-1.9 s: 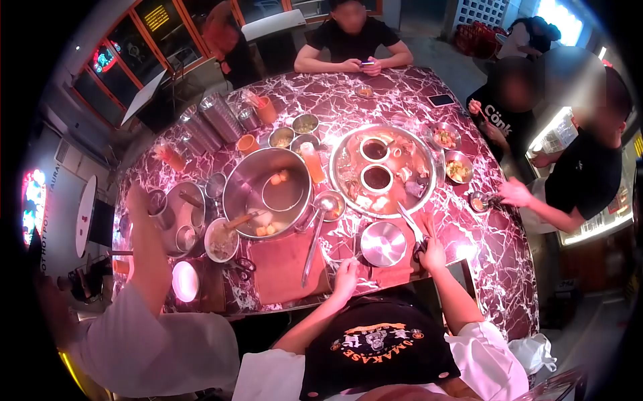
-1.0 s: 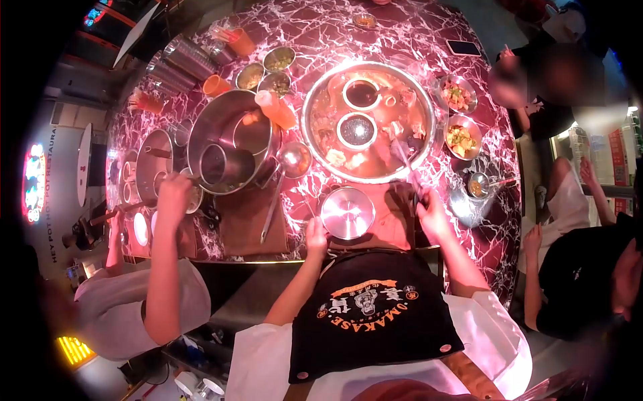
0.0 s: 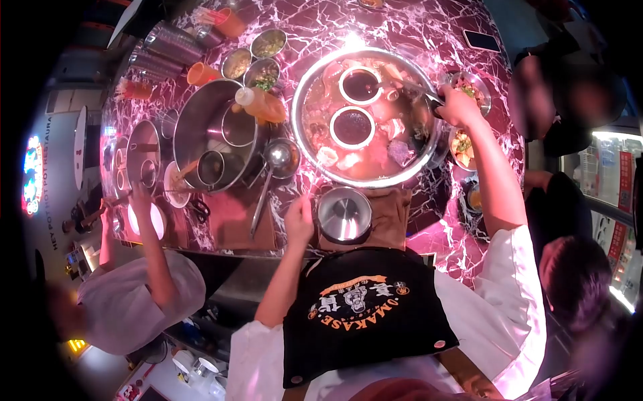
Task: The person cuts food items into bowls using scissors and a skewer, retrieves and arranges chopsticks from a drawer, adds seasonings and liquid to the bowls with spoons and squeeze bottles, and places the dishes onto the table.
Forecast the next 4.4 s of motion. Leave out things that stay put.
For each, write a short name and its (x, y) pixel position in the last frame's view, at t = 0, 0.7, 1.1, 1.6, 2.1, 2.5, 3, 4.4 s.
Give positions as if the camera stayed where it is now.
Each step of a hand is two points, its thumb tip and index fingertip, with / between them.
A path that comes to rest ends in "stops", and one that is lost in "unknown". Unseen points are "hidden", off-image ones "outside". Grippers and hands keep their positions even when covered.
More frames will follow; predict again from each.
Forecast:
black-handled kitchen scissors: (429, 98) (411, 192) (396, 220) (375, 243) (378, 252) (377, 245) (368, 245) (409, 89)
thin metal skewer: hidden hidden hidden (314, 228) (316, 230) (320, 229) (320, 233) (320, 126)
pale tube-shaped food piece: hidden (371, 163) (348, 192) (335, 219) (333, 229) (337, 220) (337, 225) hidden
left hand: (307, 200)/(308, 198) (334, 180)/(337, 184) (321, 202)/(325, 198) (307, 233)/(312, 227) (306, 236)/(309, 229) (307, 239)/(311, 233) (308, 241)/(312, 236) (312, 135)/(314, 131)
right hand: (441, 113)/(443, 94) (426, 213)/(427, 196) (407, 247)/(416, 218) (391, 265)/(389, 246) (397, 275)/(396, 255) (391, 267)/(393, 248) (378, 267)/(384, 244) (418, 89)/(418, 77)

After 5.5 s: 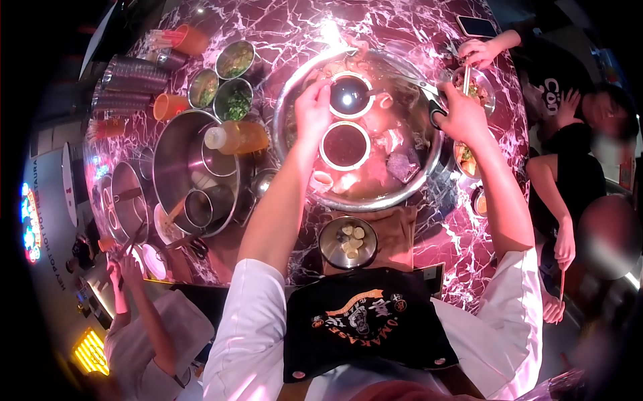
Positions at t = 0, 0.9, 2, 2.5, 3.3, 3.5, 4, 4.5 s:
black-handled kitchen scissors: (428, 93) (423, 129) (385, 290) (381, 290) (384, 272) (414, 261) (401, 213) (410, 208)
thin metal skewer: (337, 80) (321, 119) (312, 270) (315, 267) (301, 291) (304, 259) hidden hidden
pinkish strip of offal: (366, 68) (358, 95) (341, 280) (334, 283) (344, 264) hidden hidden hidden
left hand: (327, 87)/(328, 81) (305, 134)/(308, 123) (303, 280)/(305, 272) (305, 277)/(306, 268) (289, 300)/(290, 294) (291, 269)/(293, 261) (298, 228)/(296, 228) (321, 215)/(322, 213)
right hand: (438, 113)/(443, 87) (436, 162)/(445, 129) (402, 308)/(401, 289) (394, 309)/(399, 289) (404, 286)/(400, 269) (434, 279)/(432, 259) (421, 230)/(418, 210) (431, 223)/(422, 206)

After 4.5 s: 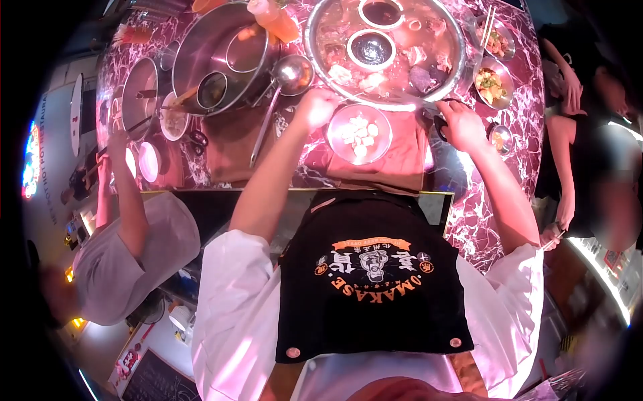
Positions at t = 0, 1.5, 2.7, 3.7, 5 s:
black-handled kitchen scissors: (429, 107) (417, 106) (424, 108) (422, 111) (409, 107)
thin metal skewer: hidden hidden (358, 109) (374, 101) (375, 105)
left hand: (337, 102)/(339, 103) (328, 108)/(329, 106) (343, 116)/(346, 116) (360, 109)/(365, 108) (368, 116)/(373, 117)
right hand: (449, 127)/(442, 106) (435, 118)/(437, 108) (442, 131)/(441, 107) (433, 137)/(437, 111) (415, 128)/(421, 101)

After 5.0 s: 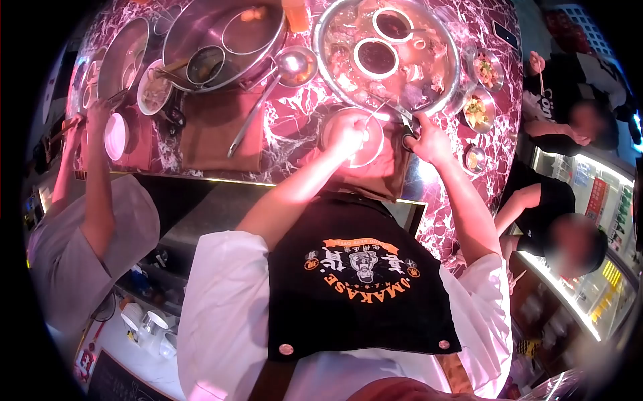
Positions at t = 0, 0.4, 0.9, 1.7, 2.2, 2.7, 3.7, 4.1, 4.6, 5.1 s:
black-handled kitchen scissors: (406, 119) (415, 121) (413, 122) (400, 161) (389, 164) (392, 166) (454, 69) (460, 75) (456, 97) (444, 53)
thin metal skewer: (375, 112) (372, 105) (348, 100) (312, 144) (319, 142) (321, 143) (405, 37) (407, 40) (404, 63) (405, 47)
dark pink meat piece: (382, 93) (380, 90) (365, 95) (347, 137) (348, 140) (347, 137) hidden hidden hidden hidden
left hand: (366, 121)/(370, 123) (359, 116)/(364, 116) (338, 110)/(341, 109) (298, 138)/(303, 142) (305, 143)/(309, 147) (307, 145)/(307, 148) (390, 35)/(389, 34) (395, 43)/(397, 47) (388, 65)/(390, 67) (383, 31)/(383, 32)
right hand: (409, 140)/(418, 116) (429, 143)/(427, 125) (431, 146)/(429, 125) (421, 192)/(421, 159) (403, 186)/(401, 162) (406, 190)/(403, 167) (460, 88)/(467, 81) (469, 89)/(469, 81) (470, 117)/(469, 105) (449, 68)/(453, 61)

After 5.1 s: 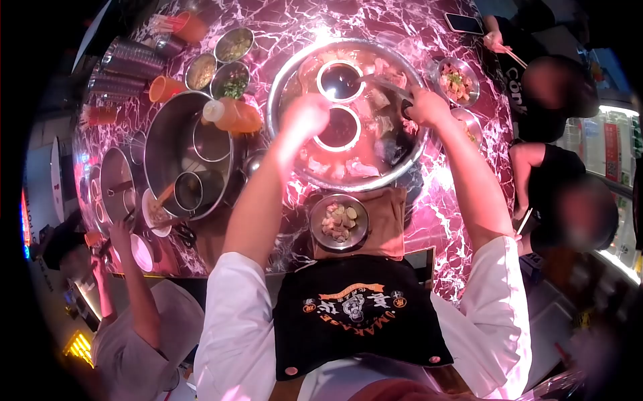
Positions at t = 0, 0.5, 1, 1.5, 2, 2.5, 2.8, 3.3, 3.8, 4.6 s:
black-handled kitchen scissors: (401, 93) (400, 89) (408, 88) (411, 88) (423, 88) (401, 83) (397, 85) (396, 87) (412, 125) (357, 257)
thin metal skewer: (357, 107) (353, 87) (349, 69) (351, 73) (348, 70) (347, 69) (346, 68) (346, 68) (322, 111) (324, 257)
pale chunk of meat: (378, 99) (378, 99) (378, 99) (378, 99) (378, 99) (378, 99) (378, 99) (376, 86) (345, 76) (339, 239)
left hand: (326, 106)/(327, 104) (340, 50)/(339, 50) (334, 72)/(337, 73) (338, 75)/(341, 75) (331, 77)/(335, 74) (332, 74)/(338, 72) (333, 73)/(337, 72) (334, 74)/(337, 73) (305, 120)/(313, 113) (317, 270)/(321, 265)
right hand: (412, 110)/(415, 97) (409, 108)/(412, 94) (417, 111)/(421, 91) (418, 108)/(422, 87) (431, 110)/(436, 91) (404, 103)/(411, 82) (405, 104)/(406, 86) (404, 107)/(403, 87) (419, 162)/(430, 129) (367, 280)/(372, 263)

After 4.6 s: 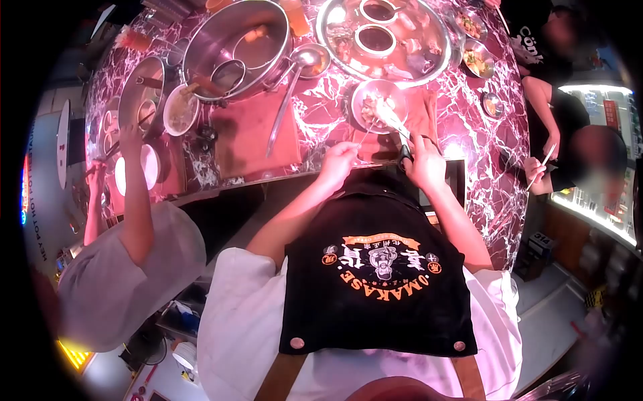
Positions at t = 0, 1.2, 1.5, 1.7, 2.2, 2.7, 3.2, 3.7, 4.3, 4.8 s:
black-handled kitchen scissors: (401, 130) (414, 144) (409, 140) (404, 137) (418, 134) (410, 127) (418, 113) (426, 119) (421, 115) (421, 114)
thin metal skewer: (366, 135) (352, 129) (357, 130) (358, 127) (355, 124) (357, 120) (354, 117) (355, 117) (351, 108) (375, 100)
left hand: (357, 150)/(361, 146) (341, 141)/(345, 139) (343, 141)/(346, 139) (345, 141)/(347, 138) (341, 139)/(342, 133) (347, 131)/(349, 128) (341, 124)/(345, 119) (342, 125)/(346, 122) (337, 112)/(339, 111) (361, 102)/(356, 99)
right hand: (411, 159)/(416, 136) (428, 175)/(429, 151) (420, 168)/(423, 142) (415, 161)/(414, 137) (431, 159)/(436, 132) (426, 143)/(421, 125) (431, 134)/(429, 109) (440, 146)/(441, 119) (437, 136)/(436, 116) (439, 130)/(433, 117)

